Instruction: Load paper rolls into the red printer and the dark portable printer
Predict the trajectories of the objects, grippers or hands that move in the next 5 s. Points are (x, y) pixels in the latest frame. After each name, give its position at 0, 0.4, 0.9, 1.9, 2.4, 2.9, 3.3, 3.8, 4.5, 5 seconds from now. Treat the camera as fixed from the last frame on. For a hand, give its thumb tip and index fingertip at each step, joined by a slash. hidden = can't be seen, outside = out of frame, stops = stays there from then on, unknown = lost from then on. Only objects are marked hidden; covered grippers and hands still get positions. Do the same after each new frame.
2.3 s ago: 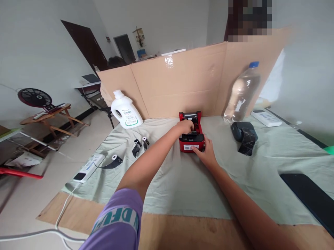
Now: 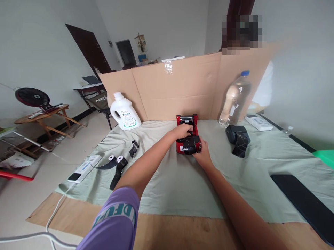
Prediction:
red printer: (187, 139) (187, 139) (185, 136) (188, 139) (189, 139) (184, 137) (146, 122) (130, 130) stops
left hand: (189, 135)/(193, 133) (188, 143)/(193, 135) (186, 152)/(194, 148) (183, 149)/(180, 133) (184, 149)/(180, 133) (178, 149)/(174, 128) (140, 131)/(138, 117) (125, 137)/(124, 128) (178, 174)/(184, 162) (183, 185)/(190, 171)
right hand: (190, 149)/(197, 136) (203, 142)/(201, 134) unknown

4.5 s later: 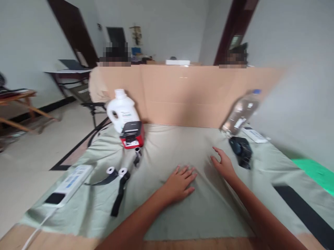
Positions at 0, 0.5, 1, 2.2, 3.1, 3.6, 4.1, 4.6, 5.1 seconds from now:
dark portable printer: (241, 147) (241, 147) (189, 154) (187, 157) (187, 158) (187, 158) (187, 156) stops
left hand: (194, 191)/(199, 177) (202, 204)/(205, 186) (201, 205)/(205, 187) (174, 158)/(172, 165) (179, 156)/(177, 158) (180, 154)/(180, 153) (181, 146)/(180, 145) (178, 146)/(177, 154) (179, 146)/(180, 147)
right hand: (213, 157)/(213, 148) (235, 147)/(249, 141) (183, 156)/(190, 145) (196, 154)/(194, 150) stops

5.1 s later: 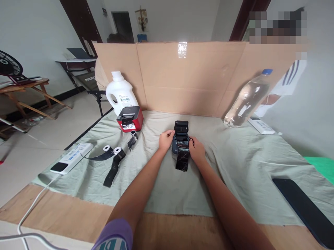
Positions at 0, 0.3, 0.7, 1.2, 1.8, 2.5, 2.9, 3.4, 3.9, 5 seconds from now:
paper roll with glossy black strip: (182, 140) (182, 138) (183, 137) (176, 137) (161, 126) (139, 152) (144, 157) (150, 159) (141, 155) (140, 157)
left hand: (174, 131)/(176, 132) (179, 134)/(180, 134) (179, 140)/(181, 136) (175, 139)/(176, 136) (159, 125)/(159, 127) (139, 144)/(135, 149) (144, 157)/(147, 149) (153, 164)/(148, 159) (145, 158)/(138, 157) (117, 155)/(119, 147)
right hand: (191, 140)/(188, 138) (191, 140)/(188, 138) (191, 140)/(188, 138) (185, 141)/(183, 136) stops

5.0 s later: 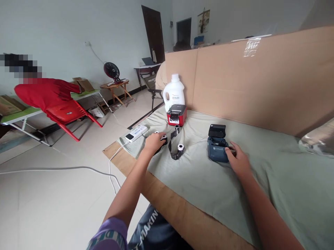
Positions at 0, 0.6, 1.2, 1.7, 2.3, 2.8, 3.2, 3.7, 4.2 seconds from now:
dark portable printer: (218, 146) (218, 149) (222, 149) (223, 148) (221, 148) (222, 146) (220, 150) (221, 151) (226, 143)
paper roll with long black strip: (163, 140) (215, 129) (221, 134) (227, 143) (222, 147) (222, 146) hidden hidden hidden
left hand: (163, 141)/(165, 135) (213, 131)/(208, 124) (220, 137)/(218, 131) (220, 155)/(219, 144) (221, 169)/(223, 153) (217, 163)/(228, 159) (218, 163)/(228, 159) (218, 163)/(214, 146) (227, 156)/(218, 138)
right hand: (226, 148)/(229, 141) (221, 154)/(220, 147) (234, 148)/(230, 146) (229, 145)/(224, 141) (223, 146)/(229, 139) (229, 139)/(228, 135) (227, 147)/(226, 140) (222, 145)/(230, 143) (237, 134)/(230, 138)

